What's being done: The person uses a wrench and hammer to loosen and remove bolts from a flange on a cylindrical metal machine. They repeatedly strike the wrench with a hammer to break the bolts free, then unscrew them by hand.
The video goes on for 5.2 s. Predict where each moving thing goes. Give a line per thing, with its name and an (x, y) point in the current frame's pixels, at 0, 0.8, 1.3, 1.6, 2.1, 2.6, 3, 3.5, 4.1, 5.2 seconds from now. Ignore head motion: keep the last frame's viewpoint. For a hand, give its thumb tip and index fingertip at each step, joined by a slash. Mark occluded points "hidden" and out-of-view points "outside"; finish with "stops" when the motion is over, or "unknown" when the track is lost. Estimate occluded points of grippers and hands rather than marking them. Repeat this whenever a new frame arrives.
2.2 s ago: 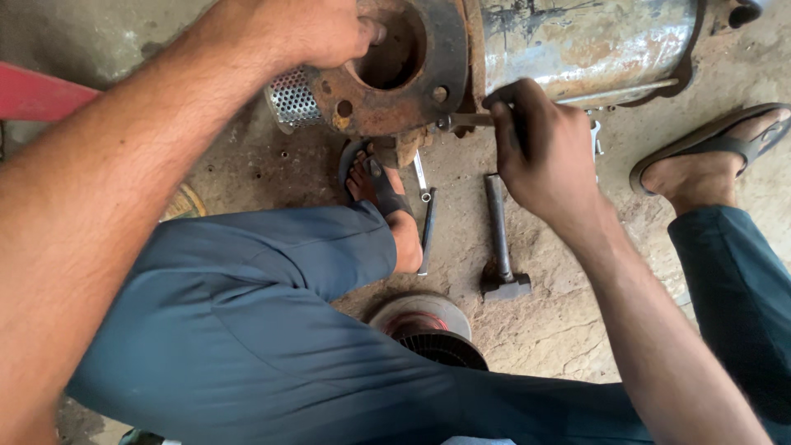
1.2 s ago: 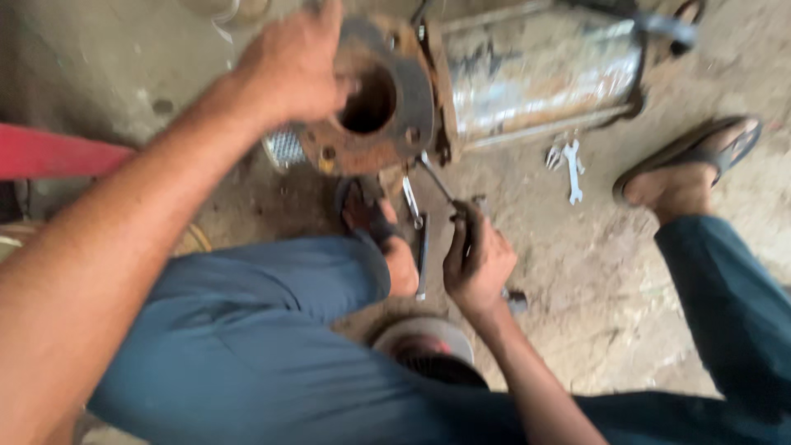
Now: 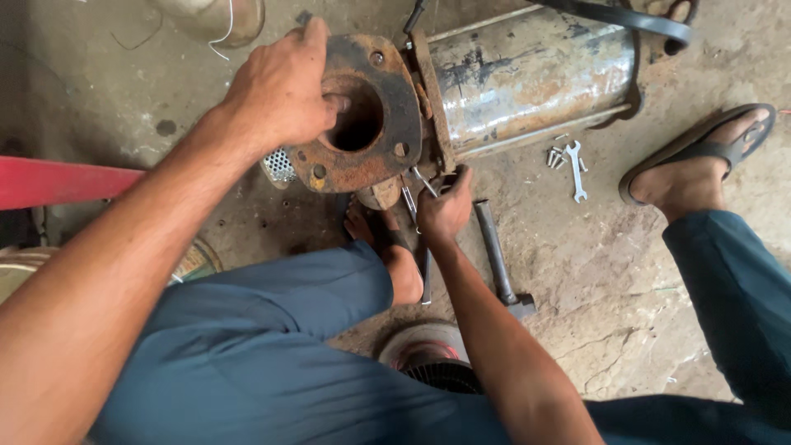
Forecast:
steel open-ended wrench: (430, 188) (444, 173) (439, 141) (430, 109) (426, 110) (427, 105) (433, 172) (418, 207) (419, 215) (430, 202)
left hand: (337, 115)/(304, 45) (325, 105)/outside (330, 105)/outside (330, 107)/(292, 3) (329, 110)/(296, 10) (323, 109)/(295, 8) (320, 104)/(292, 14) (325, 110)/(292, 16) (328, 113)/(297, 28) (321, 113)/(288, 22)
right hand: (440, 179)/(461, 166) (454, 180)/(452, 168) (445, 131)/(446, 140) (414, 95)/(436, 107) (422, 57)/(431, 88) (427, 72)/(443, 71) (428, 166)/(426, 166) (420, 213)/(425, 205) (414, 240)/(426, 232) (443, 218)/(441, 206)

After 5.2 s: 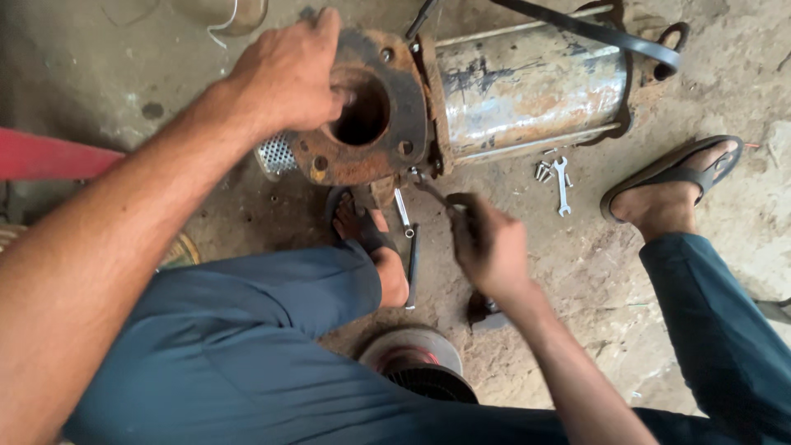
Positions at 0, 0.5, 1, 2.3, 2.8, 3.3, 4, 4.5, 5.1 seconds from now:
steel open-ended wrench: (442, 200) (444, 147) (434, 124) (430, 201) (425, 194) (416, 200) (421, 193) (424, 191) (417, 193)
left hand: (340, 107)/(315, 14) (338, 106)/(317, 6) (343, 111)/(319, 13) (348, 119)/(317, 44) (347, 117)/(319, 55) (346, 110)/(320, 39) (378, 99)/(324, 43) stops
right hand: (454, 216)/(453, 204) (435, 128)/(455, 143) (429, 67)/(436, 105) (418, 215)/(447, 198) (420, 202)/(431, 205) (411, 209)/(421, 213) (417, 205)/(423, 208) (424, 200)/(430, 203) (416, 220)/(414, 211)

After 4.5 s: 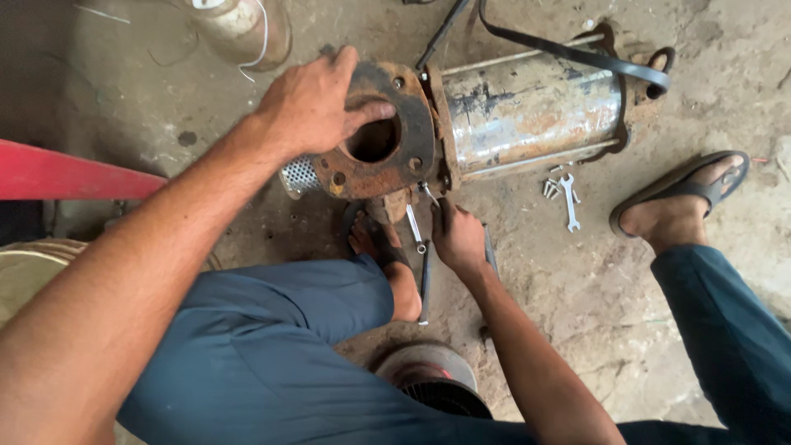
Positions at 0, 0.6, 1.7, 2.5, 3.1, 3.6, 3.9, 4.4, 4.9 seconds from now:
steel open-ended wrench: (435, 201) (428, 203) (419, 215) (545, 260) (545, 260) (550, 283) (550, 269) (670, 216) (487, 152)
left hand: (388, 116)/(340, 61) (384, 114)/(337, 64) (255, 135)/(252, 100) (289, 82)/(273, 69) (363, 107)/(340, 65) (364, 107)/(347, 71) (363, 108)/(342, 77) (371, 106)/(346, 74) (370, 107)/(341, 71)
right hand: (435, 209)/(440, 212) (428, 228)/(426, 220) (421, 230)/(428, 221) (496, 216)/(500, 218) (489, 310)/(482, 279) (523, 299)/(535, 285) (517, 290)/(525, 277) (571, 201)/(566, 205) (477, 100)/(475, 128)

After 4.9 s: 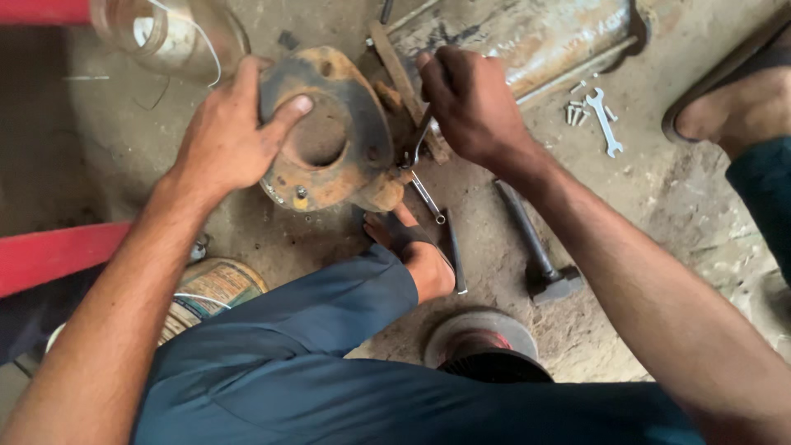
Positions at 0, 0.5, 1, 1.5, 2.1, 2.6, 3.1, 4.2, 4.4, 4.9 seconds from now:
steel open-ended wrench: (423, 131) (393, 134) (385, 143) (383, 209) (428, 197) (405, 191) (416, 198) (355, 167) (350, 149) (341, 132)
left hand: (305, 104)/(268, 70) (308, 104)/(264, 69) (309, 101)/(263, 70) (300, 101)/(253, 75) (300, 107)/(250, 98) (298, 106)/(246, 81) (295, 109)/(249, 82) (295, 96)/(242, 51) (297, 94)/(240, 45) (296, 94)/(237, 42)
right hand: (421, 58)/(435, 89) (410, 56)/(426, 90) (414, 87)/(433, 115) (437, 252)/(429, 225) (427, 230)/(444, 196) (415, 195)/(419, 192) (427, 210)/(433, 200) (419, 117)/(435, 134) (410, 100)/(429, 121) (382, 92)/(404, 93)

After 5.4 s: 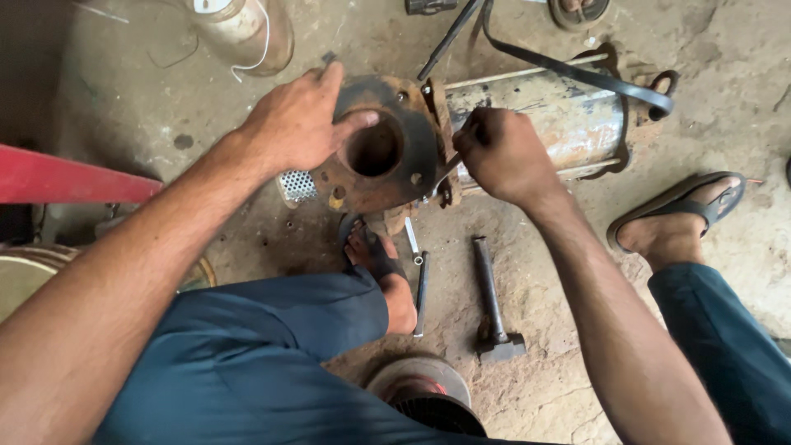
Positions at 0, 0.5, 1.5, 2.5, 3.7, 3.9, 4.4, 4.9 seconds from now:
steel open-ended wrench: (450, 167) (447, 175) (428, 227) (420, 230) (463, 191) (462, 194) (460, 206) (455, 202)
left hand: (372, 119)/(327, 76) (373, 121)/(330, 86) (372, 122)/(322, 96) (374, 122)/(326, 95) (374, 124)/(333, 88) (375, 125)/(332, 84) (372, 122)/(329, 90) (371, 118)/(326, 84)
right hand: (461, 138)/(471, 142) (455, 144)/(467, 151) (429, 244)/(434, 246) (415, 254)/(422, 252) (467, 191)/(459, 191) (461, 189)/(456, 192) (461, 218)/(455, 207) (448, 182)/(440, 191)

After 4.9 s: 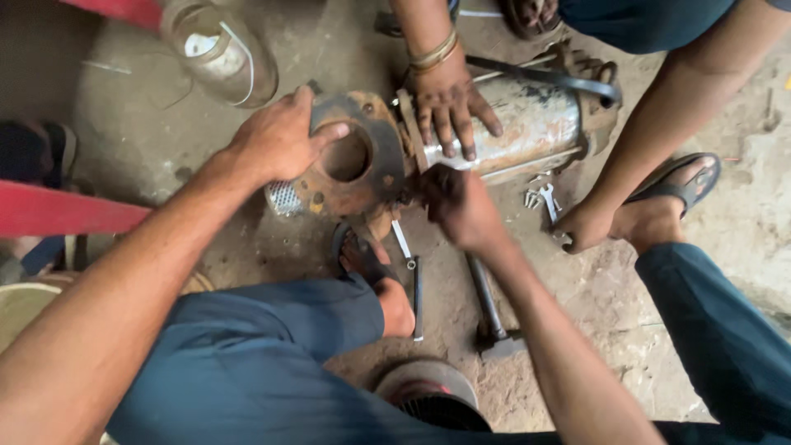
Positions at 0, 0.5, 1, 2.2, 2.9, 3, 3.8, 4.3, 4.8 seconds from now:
steel open-ended wrench: (426, 192) (423, 224) (416, 216) (412, 221) (430, 224) (439, 221) (425, 181) (430, 201) (433, 225)
left hand: (343, 126)/(302, 102) (343, 127)/(300, 102) (345, 130)/(298, 89) (345, 130)/(305, 106) (349, 126)/(306, 106) (347, 126)/(304, 106) (336, 126)/(291, 87) (347, 122)/(306, 101) (345, 121)/(304, 86)
right hand: (416, 173)/(412, 183) (426, 237)/(419, 223) (418, 238)/(422, 239) (408, 247)/(414, 246) (437, 242)/(443, 242) (444, 247)/(448, 245) (434, 166)/(440, 174) (441, 218)/(438, 207) (447, 251)/(447, 240)

